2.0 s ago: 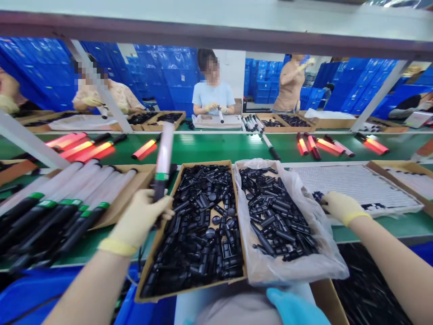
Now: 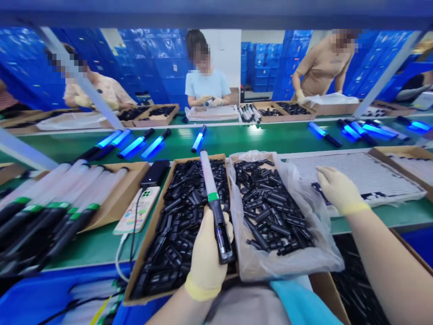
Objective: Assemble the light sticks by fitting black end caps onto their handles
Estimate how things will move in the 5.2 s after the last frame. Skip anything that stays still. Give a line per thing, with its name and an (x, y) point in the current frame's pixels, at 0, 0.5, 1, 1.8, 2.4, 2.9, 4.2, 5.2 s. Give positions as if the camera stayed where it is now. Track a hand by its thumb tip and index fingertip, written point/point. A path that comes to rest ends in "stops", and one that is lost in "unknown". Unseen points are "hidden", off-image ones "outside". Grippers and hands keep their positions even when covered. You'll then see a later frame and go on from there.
light stick with black handle and green band: (214, 203) (227, 202) (228, 199) (231, 200) (255, 214) (241, 209) (214, 220) (218, 222)
small blue battery: (223, 240) (231, 238) (230, 237) (231, 238) hidden hidden hidden hidden
small blue battery: hidden hidden hidden hidden (249, 259) (230, 247) hidden hidden
small blue battery: hidden hidden hidden hidden hidden hidden (199, 272) (214, 262)
left hand: (214, 210)/(224, 209) (224, 211)/(233, 208) (225, 210)/(232, 204) (229, 208)/(237, 207) (253, 220)/(258, 205) (242, 213)/(243, 201) (210, 221)/(218, 206) (213, 220)/(224, 212)
right hand: (315, 177)/(312, 170) (313, 189)/(320, 179) (312, 187)/(309, 183) (316, 182)/(314, 184) (259, 247)/(244, 248) (302, 203)/(283, 193) (213, 259)/(205, 260) (258, 221)/(267, 227)

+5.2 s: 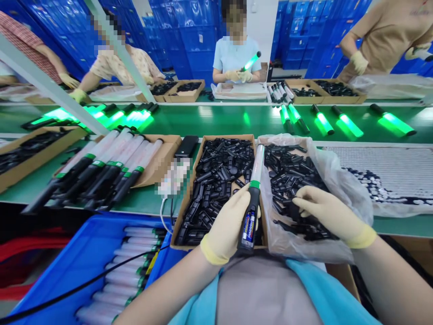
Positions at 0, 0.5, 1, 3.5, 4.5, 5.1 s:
light stick with black handle and green band: (254, 193) (280, 194) (285, 191) hidden hidden hidden
light stick with black handle and green band: (137, 173) (137, 173) (137, 173) (155, 149) (251, 177) (267, 177)
small blue battery: (250, 227) (275, 232) hidden hidden hidden hidden
black plastic cover cap: (295, 210) (292, 225) (277, 228) hidden hidden hidden
left hand: (251, 190)/(258, 186) (280, 191)/(288, 183) (291, 213)/(296, 194) (167, 167)/(167, 170) (247, 185)/(262, 186) (257, 186)/(276, 186)
right hand: (290, 200)/(298, 208) (299, 225)/(285, 218) (276, 236)/(265, 246) (353, 176)/(350, 178) (269, 227)/(263, 228) (314, 207)/(300, 194)

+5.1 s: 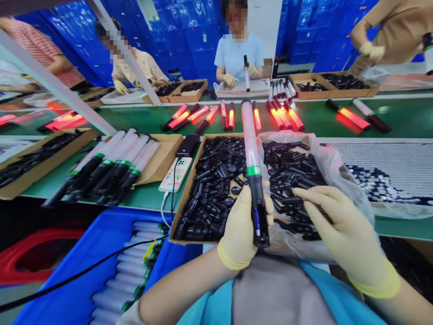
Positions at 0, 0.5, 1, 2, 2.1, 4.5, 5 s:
light stick with black handle and green band: (254, 175) (260, 174) (254, 172) (265, 174) (265, 174) hidden hidden
light stick with black handle and green band: (133, 174) (133, 174) (133, 174) (133, 174) (133, 174) (133, 174) (120, 177)
small blue battery: (258, 222) (264, 227) (259, 213) hidden hidden hidden hidden
left hand: (248, 185)/(269, 184) (252, 189)/(272, 186) (252, 182)/(266, 183) (263, 185)/(271, 195) (262, 184)/(270, 195) (266, 182)/(268, 180) (133, 182)/(124, 184)
right hand: (307, 206)/(294, 193) (288, 222)/(273, 217) (271, 212)/(262, 214) (278, 205)/(269, 208) (279, 204)/(271, 209) unknown

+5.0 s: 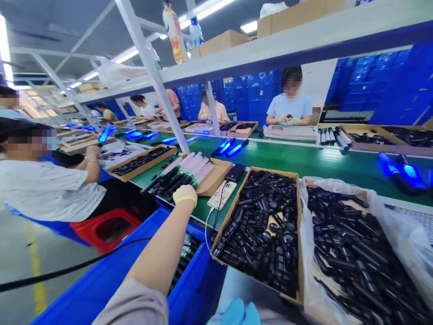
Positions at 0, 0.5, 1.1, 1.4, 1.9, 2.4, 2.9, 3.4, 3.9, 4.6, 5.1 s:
light stick with black handle and green band: (192, 184) (232, 171) (323, 215) (330, 214) (338, 211) (350, 221) (354, 227) (391, 238) (365, 230) (349, 226) (334, 226)
small blue battery: hidden outside (321, 260) (317, 253) (326, 267) (319, 258) (321, 265) hidden hidden hidden hidden
small blue battery: hidden hidden hidden hidden hidden hidden hidden (354, 287) (322, 264) (311, 258) (315, 261)
left hand: (197, 189)/(191, 189) (232, 196)/(228, 192) (306, 218)/(323, 224) (308, 218)/(326, 224) (315, 220)/(339, 228) (321, 227)/(329, 234) (326, 232)/(338, 242) (365, 244)/(372, 253) (337, 232)/(343, 236) (327, 232)/(328, 240) (325, 228)/(329, 247)

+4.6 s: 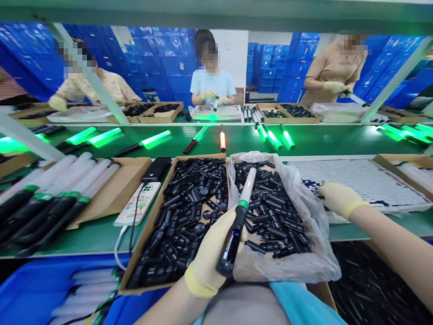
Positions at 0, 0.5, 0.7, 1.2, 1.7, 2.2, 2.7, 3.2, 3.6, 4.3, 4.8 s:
light stick with black handle and green band: (241, 213) (239, 216) (244, 214) (225, 215) (192, 214) (147, 211) (161, 212) (128, 208) (131, 217) (187, 213) (196, 213)
small blue battery: (230, 247) (233, 248) (238, 247) (218, 256) hidden hidden hidden hidden hidden hidden hidden
small blue battery: hidden hidden (266, 235) (223, 254) (188, 252) (154, 242) (162, 249) (138, 242) (139, 252) hidden hidden
black plastic cover cap: hidden hidden hidden hidden hidden hidden hidden hidden hidden (193, 243) (199, 252)
left hand: (240, 214)/(244, 219) (239, 212)/(245, 226) (242, 210)/(251, 221) (220, 215)/(232, 204) (180, 214)/(197, 205) (145, 215)/(156, 215) (155, 215)/(171, 226) (125, 212)/(144, 214) (124, 222)/(146, 225) (183, 218)/(199, 213) (191, 218)/(208, 220)
right hand: (324, 197)/(322, 198) (330, 187)/(332, 192) (281, 229)/(275, 224) (245, 251)/(225, 230) (229, 243)/(208, 224) (202, 222)/(198, 225) (200, 208)/(204, 210) (247, 206)/(244, 200) (197, 226)/(193, 226) (201, 240)/(194, 225) (206, 244)/(193, 233)

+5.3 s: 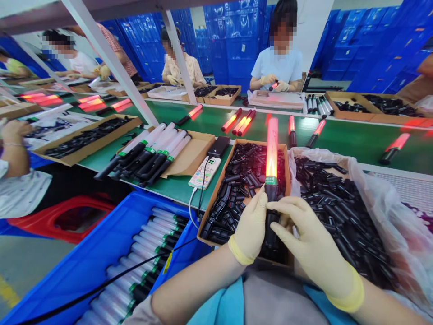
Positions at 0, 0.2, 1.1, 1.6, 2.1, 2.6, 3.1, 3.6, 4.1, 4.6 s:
light stick with black handle and green band: (167, 160) (167, 160) (167, 160) (164, 159) (232, 158) (320, 203) (320, 196) (318, 192) (312, 191) (323, 202)
small blue battery: hidden hidden hidden hidden hidden hidden (336, 249) (327, 243) (313, 235) (316, 241)
left hand: (267, 191)/(279, 192) (264, 190)/(279, 196) (218, 205)/(228, 199) (166, 162)/(164, 166) (238, 176)/(229, 178) (325, 216)/(320, 231) (313, 200)/(332, 218) (308, 199)/(334, 218) (305, 195)/(318, 210) (322, 202)/(324, 219)
right hand: (275, 222)/(269, 205) (275, 217)/(281, 188) unknown

